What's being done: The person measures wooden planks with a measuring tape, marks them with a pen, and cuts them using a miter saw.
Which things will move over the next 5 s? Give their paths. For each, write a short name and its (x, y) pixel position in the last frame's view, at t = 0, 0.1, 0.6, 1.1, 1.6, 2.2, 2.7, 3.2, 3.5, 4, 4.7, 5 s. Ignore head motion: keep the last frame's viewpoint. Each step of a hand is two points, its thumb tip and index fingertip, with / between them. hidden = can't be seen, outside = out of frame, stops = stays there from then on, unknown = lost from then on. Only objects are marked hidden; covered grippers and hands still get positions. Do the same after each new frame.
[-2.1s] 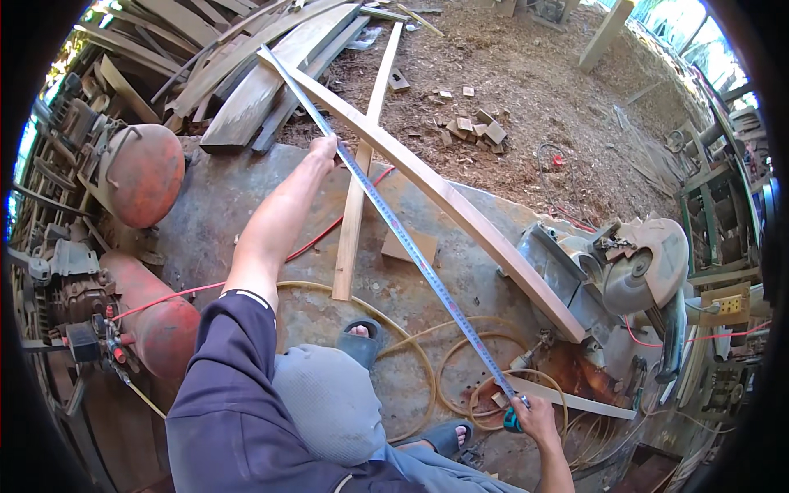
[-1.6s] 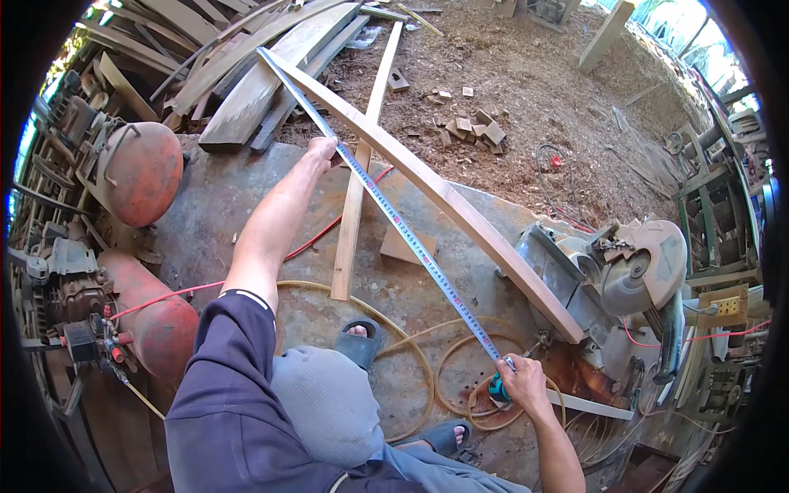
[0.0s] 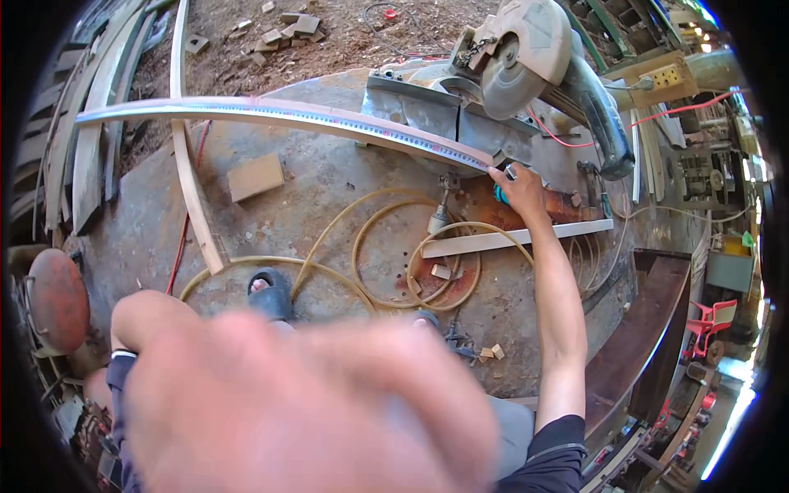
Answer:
teal tape measure: (502, 190) (492, 184) (489, 170) (488, 172) (492, 174) (485, 174) (483, 175) (482, 176) (482, 175) (488, 173) (437, 246) (425, 265)
blue and white pen: (510, 171) (500, 165) (501, 156) (506, 161) (527, 199) (512, 165) (498, 167) (497, 166) (496, 165) (508, 167) (456, 226) (439, 245)
left hand: outside (386, 322)/(408, 290) (393, 130)/(394, 119) (426, 140)/(420, 134) (432, 140)/(426, 136) (429, 142)/(424, 136) (432, 141)/(427, 136) (432, 142)/(427, 136) (431, 141)/(427, 137) (431, 141)/(427, 136) (361, 223)/(345, 220) (336, 252)/(319, 256)
right hand: (490, 172)/(507, 175) (475, 163)/(494, 164) (475, 153)/(493, 161) (481, 152)/(488, 162) (554, 166)/(531, 167) (514, 155)/(492, 162) (481, 163)/(481, 160) (480, 163)/(480, 160) (480, 163)/(480, 160) (493, 163)/(506, 169) (438, 225)/(432, 240) (423, 243)/(421, 257)

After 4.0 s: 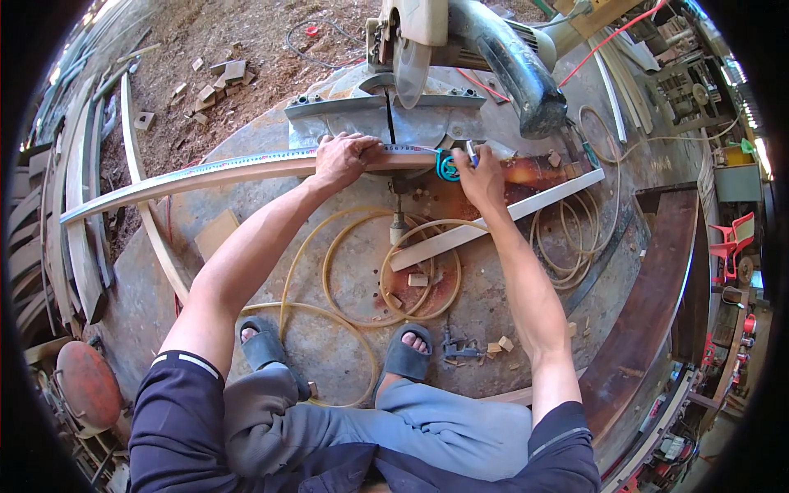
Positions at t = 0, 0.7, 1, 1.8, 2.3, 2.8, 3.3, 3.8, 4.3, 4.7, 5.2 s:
long pale wooden plank: (247, 170) (247, 170) (247, 170) (247, 170) (234, 162) (228, 138) stops
teal tape measure: (449, 166) (410, 256) (406, 277) (357, 307) stops
blue and white pen: (471, 153) (426, 230) (417, 252) (379, 306) stops
left hand: (382, 150)/(379, 144) (329, 252)/(315, 252) (315, 285)/(302, 291) (322, 227)/(324, 201) (287, 168)/(281, 143) (292, 135)/(283, 104) (304, 133)/(302, 103) (301, 132)/(298, 104) (299, 126)/(292, 110) stops
right hand: (456, 153)/(475, 154) (410, 235)/(411, 250) (401, 256)/(407, 268) (373, 298)/(383, 291) (530, 44)/(559, 29) (498, 85)/(513, 87) (484, 126)/(493, 120) (476, 150)/(488, 146) (470, 157)/(484, 153) (470, 162)/(487, 153) (467, 168)/(483, 154)

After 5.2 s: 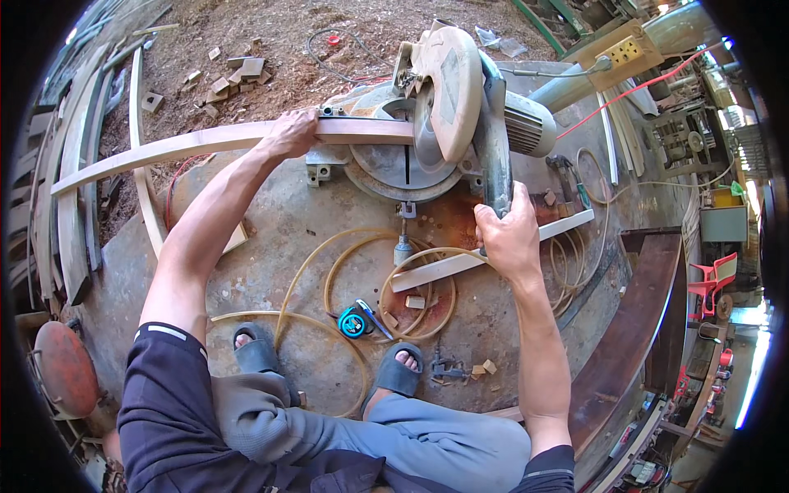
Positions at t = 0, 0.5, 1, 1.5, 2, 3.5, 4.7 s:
long pale wooden plank: (237, 137) (235, 136) (239, 135) (246, 136) (239, 136) (224, 234) (172, 269)
miter saw: (439, 111) (438, 112) (439, 115) (433, 127) (429, 127) (447, 97) (447, 97)
left hand: (319, 140)/(311, 122) (317, 142)/(309, 122) (315, 138)/(311, 121) (317, 140)/(311, 120) (314, 139)/(308, 118) (294, 263)/(297, 244) (346, 342)/(356, 315)
right hand: (482, 207)/(496, 195) (483, 207)/(496, 196) (482, 208)/(496, 195) (463, 219)/(485, 199) (456, 218)/(475, 202) (410, 150)/(428, 149) (401, 353)/(410, 330)

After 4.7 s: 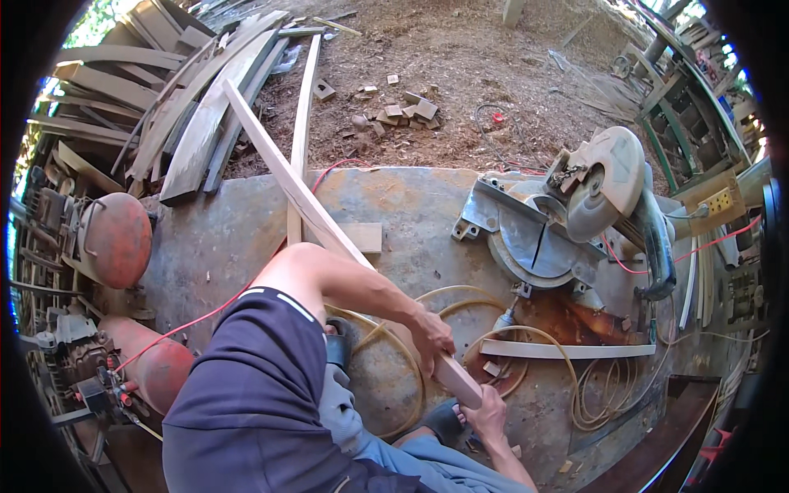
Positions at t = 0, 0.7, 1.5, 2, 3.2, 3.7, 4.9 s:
long pale wooden plank: (333, 237) (364, 222) (320, 162) stops
long pale wooden plank with a knot: hidden hidden outside outside (532, 434) (514, 400) (399, 315)
left hand: (424, 374)/(440, 357) (370, 308)/(392, 300) (356, 309)/(363, 302) (383, 345)/(388, 340) (420, 360)/(444, 338) (402, 325)/(408, 306) (369, 315)/(397, 289)
right hand: (459, 405)/(477, 389) (406, 369)/(419, 361) (484, 418)/(481, 422) (424, 470)/(414, 481) (531, 443)/(522, 438) (537, 437)/(528, 419) (533, 410)/(519, 396)

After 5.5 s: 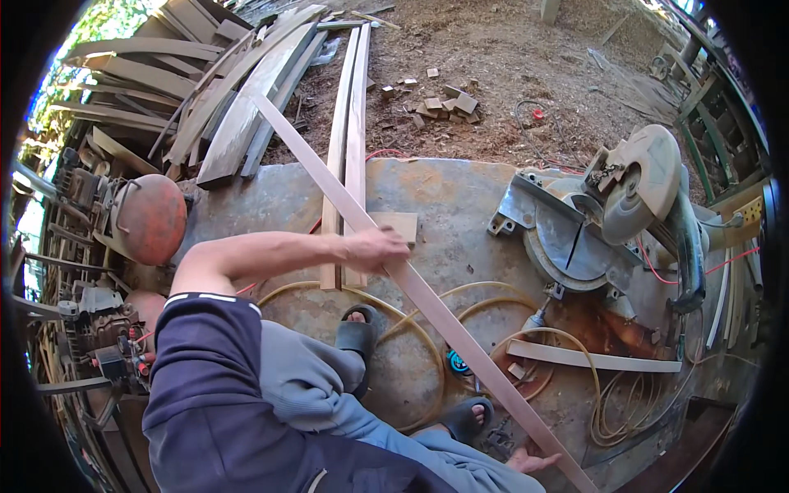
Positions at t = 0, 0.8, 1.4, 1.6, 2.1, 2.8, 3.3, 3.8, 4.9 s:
teal tape measure: (457, 361) (457, 361) (457, 361) (456, 355) (461, 355) (551, 412) (534, 393) (528, 398) (555, 378)
long pale wooden plank with a knot: (407, 277) (475, 245) (471, 183) (456, 168) (430, 161) stops
left hand: (384, 278)/(404, 261) (407, 222)/(424, 205) (433, 171)/(438, 154) (436, 183)/(445, 158) (468, 338)/(467, 353) (357, 158)/(358, 163) (402, 210)/(410, 221) (354, 185)/(364, 193) (324, 148)/(328, 150)
right hand: (564, 453)/(556, 435) (538, 330)/(536, 322) (534, 377)/(532, 376) (453, 366)/(468, 348) (452, 375)/(473, 332) (550, 410)/(551, 406) (536, 376)/(537, 378) (533, 382)/(535, 385) (556, 359)/(558, 359)

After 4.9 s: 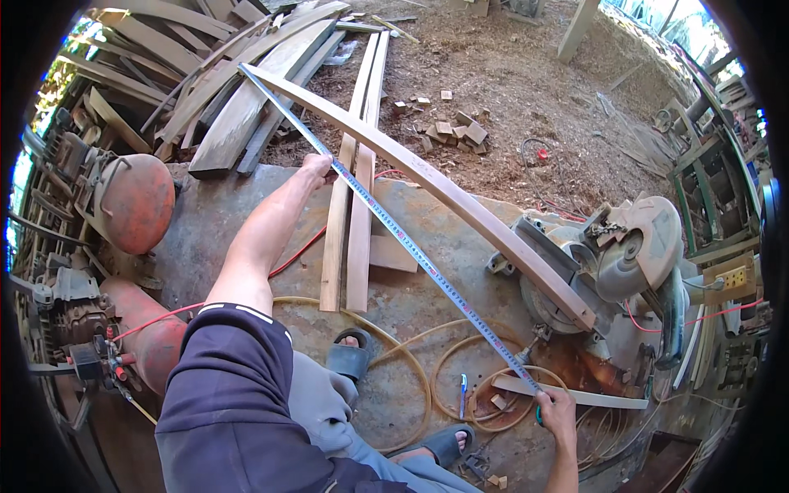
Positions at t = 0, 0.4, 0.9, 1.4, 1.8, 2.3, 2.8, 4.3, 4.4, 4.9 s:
teal tape measure: (541, 413) (575, 365) (600, 349) (599, 348) (567, 389) (542, 412) (514, 440) (569, 436) stops
long pale wooden plank with a knot: (422, 173) (422, 173) (422, 173) (422, 173) (422, 173) (422, 173) (422, 173) (477, 186) stops
left hand: (334, 157)/(338, 159) (350, 156)/(354, 163) (428, 198)/(439, 180) (431, 204)/(445, 188) (412, 209)/(417, 201) (434, 283)/(430, 276) (469, 229)/(490, 207) (514, 238)/(528, 212) stops
right hand: (541, 395)/(542, 395) (573, 363)/(573, 365) (591, 339)/(593, 343) (591, 340)/(594, 342) (562, 373)/(561, 373) (537, 397)/(536, 400) (510, 420)/(513, 425) (649, 327)/(646, 324) (644, 328)/(642, 327) (609, 350)/(622, 340)

